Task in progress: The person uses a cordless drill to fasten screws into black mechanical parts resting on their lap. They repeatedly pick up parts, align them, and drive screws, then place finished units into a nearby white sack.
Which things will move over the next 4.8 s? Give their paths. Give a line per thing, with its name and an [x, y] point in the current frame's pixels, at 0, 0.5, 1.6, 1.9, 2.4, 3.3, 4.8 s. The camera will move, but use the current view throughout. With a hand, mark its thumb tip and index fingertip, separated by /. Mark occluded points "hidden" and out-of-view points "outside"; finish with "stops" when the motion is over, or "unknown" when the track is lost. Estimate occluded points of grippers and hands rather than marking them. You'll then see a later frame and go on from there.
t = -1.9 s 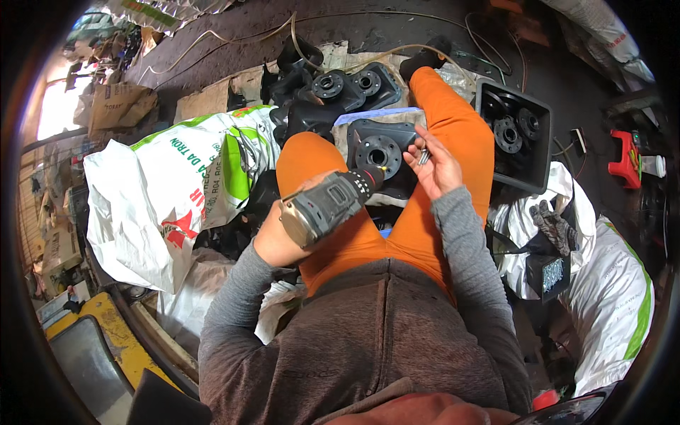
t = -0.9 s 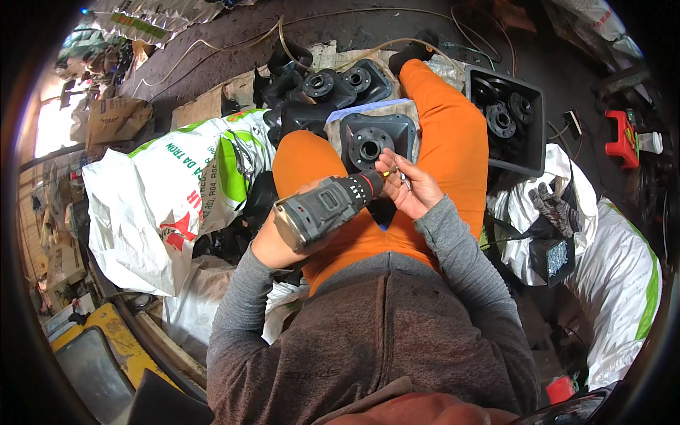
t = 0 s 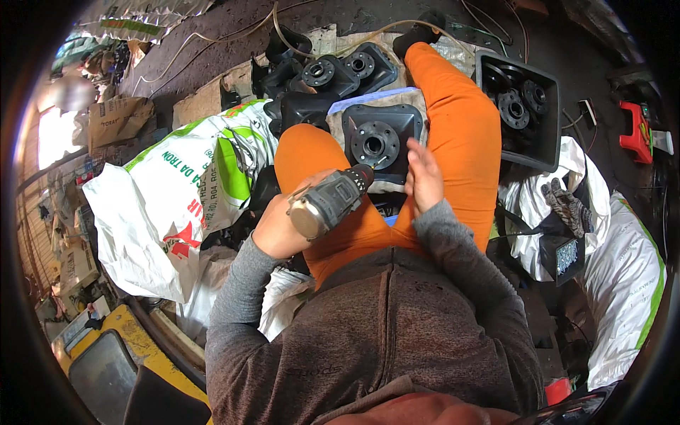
grey cordless drill: [327, 202] [350, 188] [352, 197] [338, 203] [349, 218] [328, 172] [345, 162]
small bunch of silver screws: hidden hidden hidden [406, 127] [420, 170] hidden hidden
left hand: [330, 216]/[337, 177] [340, 202]/[360, 155] [356, 212]/[366, 166] [346, 220]/[359, 183] [358, 239]/[365, 200] [338, 198]/[340, 166] [337, 173]/[351, 144]
right hand: [411, 154]/[404, 147] [387, 143]/[396, 139] [384, 150]/[394, 148] [397, 136]/[398, 126] [425, 155]/[416, 134] [399, 145]/[399, 141] [384, 153]/[384, 154]

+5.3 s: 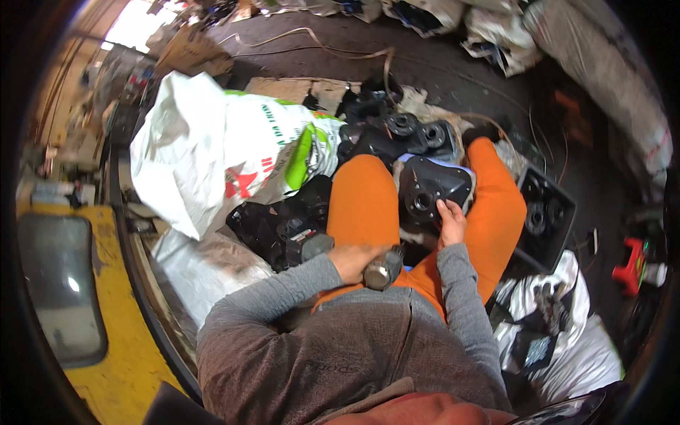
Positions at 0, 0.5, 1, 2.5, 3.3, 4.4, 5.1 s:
grey cordless drill: [380, 268] [375, 265] [375, 265] [375, 265] [376, 268] [360, 239] [348, 222]
black square plastic horn: hidden hidden [252, 132] [435, 194] [428, 196] stops
black round flange with holes: hidden hidden hidden [542, 217] [431, 198] stops
small bunch of silver screws: hidden hidden hidden hidden hidden [429, 235] [428, 216]
left hand: [368, 272]/[389, 244] [205, 132]/[199, 125] [234, 115]/[224, 116] [436, 219]/[449, 190] [349, 279]/[371, 252] [363, 265]/[376, 227] [352, 244]/[369, 215]
right hand: [438, 201]/[439, 199] [312, 232]/[303, 222] [454, 205]/[451, 200] [529, 229]/[542, 223] [440, 223]/[440, 205] [428, 238]/[433, 201] [446, 220]/[449, 198]

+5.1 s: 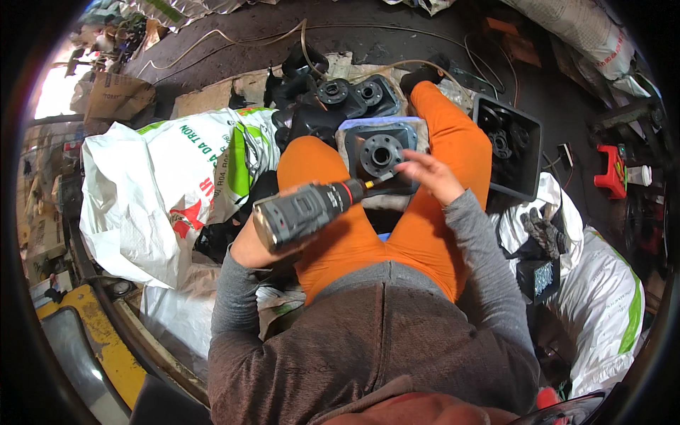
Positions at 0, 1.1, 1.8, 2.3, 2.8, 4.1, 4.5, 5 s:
grey cordless drill: [303, 211] [325, 141] [342, 138] [341, 137] [338, 137] [351, 228] [347, 232] [338, 187]
black round flange with holes: [380, 155] [370, 154] [372, 160] [373, 161] [367, 159] [375, 160] stops
left hand: [313, 234]/[320, 198] [328, 169]/[324, 151] [333, 164]/[334, 146] [330, 163]/[333, 144] [345, 169]/[337, 152] [347, 246]/[355, 198] [339, 249]/[351, 213] [333, 206]/[347, 170]
right hand: [407, 174]/[404, 151] [383, 146]/[379, 151] [384, 155]/[395, 160] [386, 157]/[396, 160] [379, 155]/[390, 156] [408, 179]/[406, 163] [403, 194]/[394, 186] [392, 159]/[386, 164]

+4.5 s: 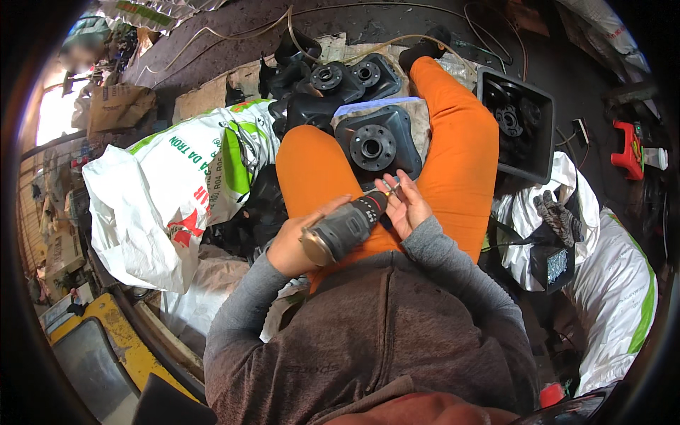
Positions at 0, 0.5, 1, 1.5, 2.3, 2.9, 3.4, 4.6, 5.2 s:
grey cordless drill: [342, 228] [328, 184] [366, 146] [367, 168] [333, 214] [326, 214] [342, 237] [319, 220] [322, 181]
silver screw: hidden hidden hidden hidden hidden hidden [482, 200] [378, 176] hidden
left hand: [336, 245]/[346, 208] [326, 203]/[338, 164] [344, 171]/[363, 135] [357, 185]/[375, 145] [324, 236]/[328, 213] [326, 235]/[330, 208] [352, 253]/[362, 220] [319, 234]/[327, 197] [308, 203]/[319, 174]
right hand: [405, 180]/[396, 172] [394, 142]/[389, 148] [387, 144]/[383, 148] [386, 142]/[383, 154] [565, 236]/[568, 232] [553, 254]/[556, 254] [494, 200]/[489, 193] [390, 171]/[389, 171] [388, 154]/[390, 149]

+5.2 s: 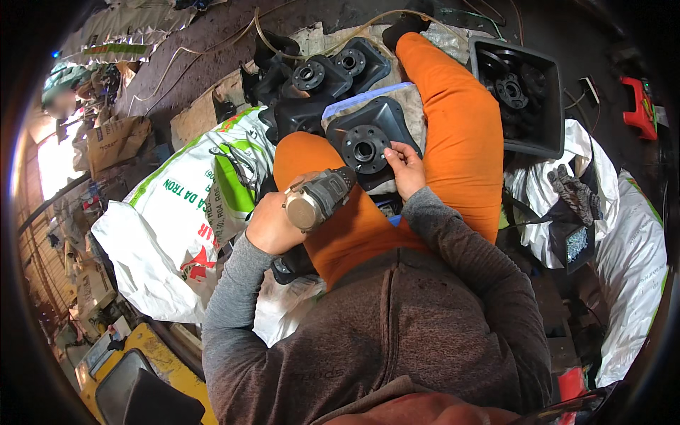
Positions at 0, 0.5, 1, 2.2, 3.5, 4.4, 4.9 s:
grey cordless drill: [317, 199] [324, 203] [309, 179] [296, 207] [325, 236] [313, 220] [323, 165]
silver screw: hidden hidden hidden hidden [409, 165] [387, 153] hidden
left hand: [307, 224]/[313, 192] [322, 219]/[322, 191] [321, 208]/[318, 187] [311, 229]/[298, 206] [336, 251]/[334, 215] [329, 241]/[329, 213] [322, 193]/[319, 172]
right hand: [384, 150]/[386, 144] [378, 155]/[383, 152] [371, 147]/[385, 131] [570, 218]/[573, 216] [421, 159]/[416, 141] [403, 152]/[405, 136] [383, 150]/[380, 133]

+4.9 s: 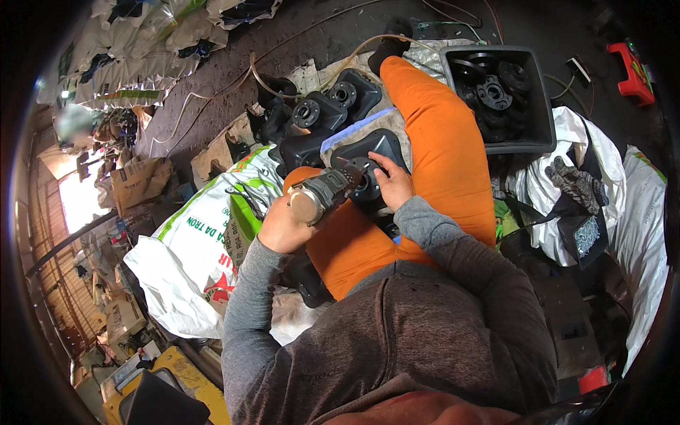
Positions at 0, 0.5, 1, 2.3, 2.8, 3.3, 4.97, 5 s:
grey cordless drill: [320, 194] [326, 194] [331, 186] [354, 266] stops
black square plastic horn: hidden hidden hidden hidden hidden [359, 184] [380, 199] [380, 199]
black round flange with holes: hidden hidden hidden hidden hidden [509, 75] [369, 200] [369, 200]
left hand: [319, 220]/[316, 202] [325, 217]/[329, 183] [332, 210]/[330, 186] [251, 236]/[244, 235] [192, 265]/[187, 257] [360, 177]/[351, 155] [275, 263]/[270, 232] [274, 260]/[269, 230]
right hand: [377, 173]/[374, 158] [375, 175]/[373, 162] [376, 172]/[374, 160] [372, 172]/[362, 164] [527, 117]/[531, 103] [507, 88]/[516, 73] [572, 221]/[590, 207] [571, 221]/[590, 207]

